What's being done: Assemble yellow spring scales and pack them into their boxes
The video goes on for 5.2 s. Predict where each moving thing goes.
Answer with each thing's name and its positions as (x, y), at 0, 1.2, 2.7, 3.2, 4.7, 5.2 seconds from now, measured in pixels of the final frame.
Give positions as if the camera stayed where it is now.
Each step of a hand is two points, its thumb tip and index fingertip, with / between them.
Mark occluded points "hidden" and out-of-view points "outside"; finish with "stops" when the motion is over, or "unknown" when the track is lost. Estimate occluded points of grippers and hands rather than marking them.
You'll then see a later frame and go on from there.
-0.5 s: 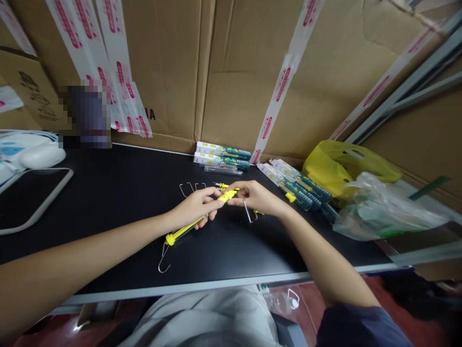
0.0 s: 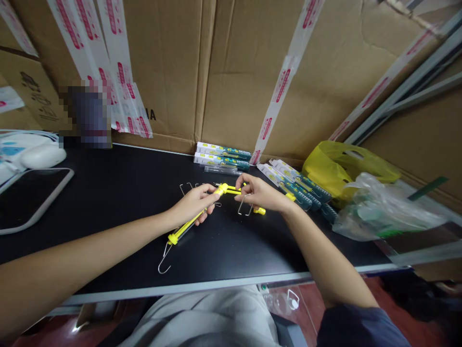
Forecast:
yellow spring scale: (199, 213) (197, 220) (196, 218) (194, 217) (205, 207) (235, 179)
metal wire handle loop: (245, 205) (234, 200) (231, 184) (229, 184) (223, 199) hidden
left hand: (222, 195)/(218, 198) (226, 200)/(218, 206) (219, 189)/(215, 211) (217, 190)/(218, 207) (225, 191)/(216, 193) (228, 197)/(223, 194)
right hand: (234, 200)/(236, 191) (230, 193)/(235, 195) (223, 196)/(232, 193) (223, 198)/(231, 193) (224, 188)/(219, 188) (256, 162)/(248, 159)

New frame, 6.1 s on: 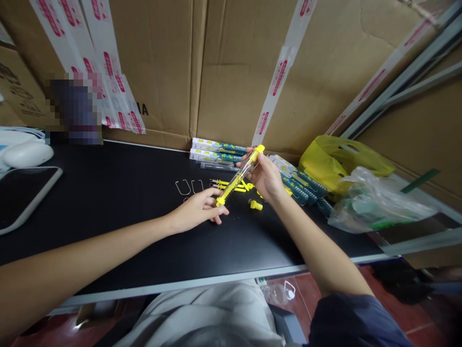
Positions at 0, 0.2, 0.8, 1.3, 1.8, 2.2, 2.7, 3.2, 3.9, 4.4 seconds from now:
left hand: (226, 210)/(225, 198) (226, 210)/(220, 204) (227, 206)/(226, 205) (231, 208)/(227, 199) (232, 212)/(226, 204) (230, 208)/(219, 205) (229, 209)/(231, 209) (230, 207)/(231, 209) (234, 216)/(234, 210) (234, 218)/(236, 198)
right hand: (258, 153)/(247, 151) (255, 154)/(246, 152) (258, 153)/(247, 151) (261, 151)/(249, 149) (260, 152)/(247, 150) (261, 152)/(250, 150) (263, 151)/(249, 155) (264, 150)/(248, 155) (265, 150)/(250, 151) (267, 147)/(258, 151)

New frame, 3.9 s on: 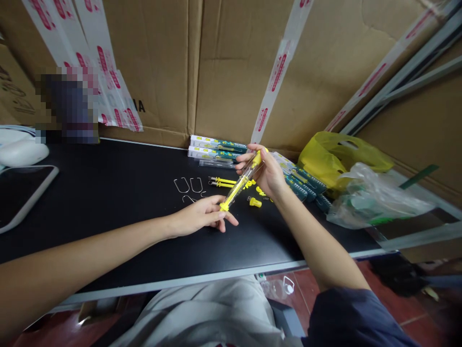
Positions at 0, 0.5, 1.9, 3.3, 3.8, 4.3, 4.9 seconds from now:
yellow spring scale: (243, 179) (245, 179) (232, 184) (202, 171) (196, 169) (201, 172) (212, 189)
long white and teal box: (297, 173) (297, 173) (297, 173) (281, 160) (253, 178) (252, 179) (259, 203)
left hand: (233, 213)/(233, 207) (232, 215)/(234, 195) (222, 205)/(224, 186) (210, 176)/(210, 167) (211, 177)/(207, 167) (216, 185)/(211, 168) (227, 199)/(215, 198)
right hand: (263, 147)/(249, 148) (266, 144)/(256, 147) (249, 157)/(246, 162) (268, 159)/(270, 150) (244, 183)/(239, 170) (244, 185)/(240, 172) (220, 207)/(226, 191)

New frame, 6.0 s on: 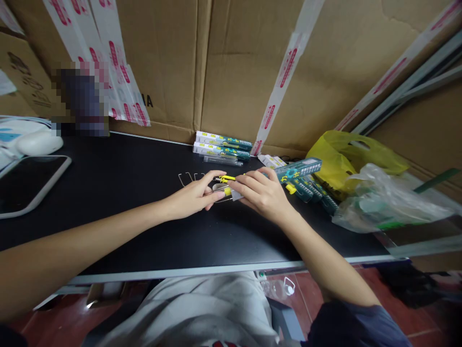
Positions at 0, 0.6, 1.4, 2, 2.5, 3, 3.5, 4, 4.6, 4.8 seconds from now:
yellow spring scale: (205, 199) (207, 204) (237, 175) (227, 189) (224, 193) (224, 190) (223, 191) (222, 193) hidden hidden
long white and teal box: (277, 176) (269, 184) (291, 177) (272, 191) (265, 196) (264, 198) (264, 200) (261, 201) stops
left hand: (225, 194)/(227, 176) (218, 204)/(225, 180) (216, 176)/(210, 173) (224, 192)/(220, 188) (221, 195)/(222, 191) (221, 194)/(223, 189) (219, 196)/(222, 190) (222, 197)/(220, 194) (221, 195)/(222, 196) (222, 198)/(221, 202)
right hand: (236, 194)/(229, 184) (228, 201)/(218, 196) (254, 179)/(247, 169) (232, 196)/(232, 186) (228, 199)/(229, 187) (227, 201)/(228, 186) (227, 203)/(228, 187) (224, 203)/(225, 188) (225, 204)/(229, 192) (223, 207)/(226, 195)

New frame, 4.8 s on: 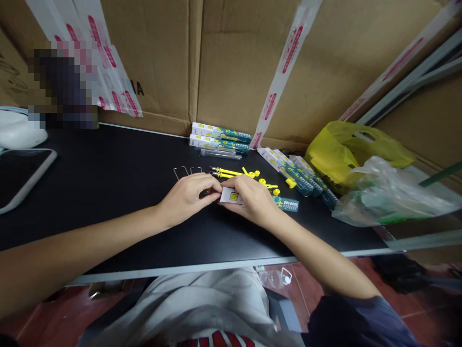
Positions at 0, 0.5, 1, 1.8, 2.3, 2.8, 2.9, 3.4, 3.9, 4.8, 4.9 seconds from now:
left hand: (219, 193)/(219, 197) (215, 180)/(216, 180) (219, 187)/(219, 188) (217, 188)/(216, 192) (217, 195)/(216, 179) (215, 187)/(219, 171) (216, 189)/(223, 171) (216, 188)/(217, 187) (220, 189)/(216, 187) (222, 182)/(210, 190) (223, 182)/(210, 190)
right hand: (221, 202)/(224, 190) (228, 193)/(234, 177) (224, 198)/(229, 181) (222, 202)/(224, 183) (229, 192)/(233, 176) (225, 199)/(225, 181) (225, 199)/(224, 182) (226, 198)/(224, 181) (226, 197)/(221, 182) (226, 197)/(226, 182) (226, 197)/(225, 183)

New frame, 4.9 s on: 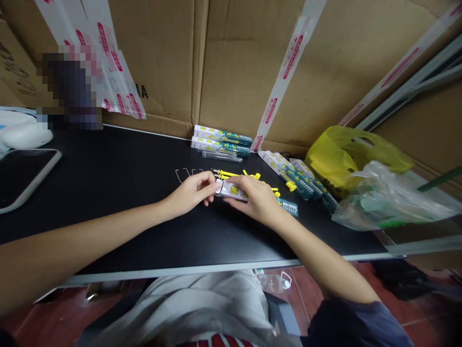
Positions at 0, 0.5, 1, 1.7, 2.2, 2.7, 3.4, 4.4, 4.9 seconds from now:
long white and teal box: (258, 199) (257, 199) (256, 199) (254, 203) (258, 200) (243, 171) (229, 158) (224, 138) (222, 137)
left hand: (224, 184)/(211, 192) (222, 184)/(219, 180) (221, 183)/(215, 183) (225, 197)/(216, 185) (228, 201)/(218, 198) (205, 158)/(204, 164) (193, 152)/(198, 157) (193, 138)/(197, 140) (198, 134)/(201, 133)
right hand: (227, 199)/(226, 185) (227, 199)/(226, 185) (226, 200)/(226, 186) (223, 210)/(220, 194) (224, 211)/(219, 197) (292, 148)/(287, 151) (272, 152)/(274, 158) (256, 141)/(259, 145) (252, 142)/(254, 145)

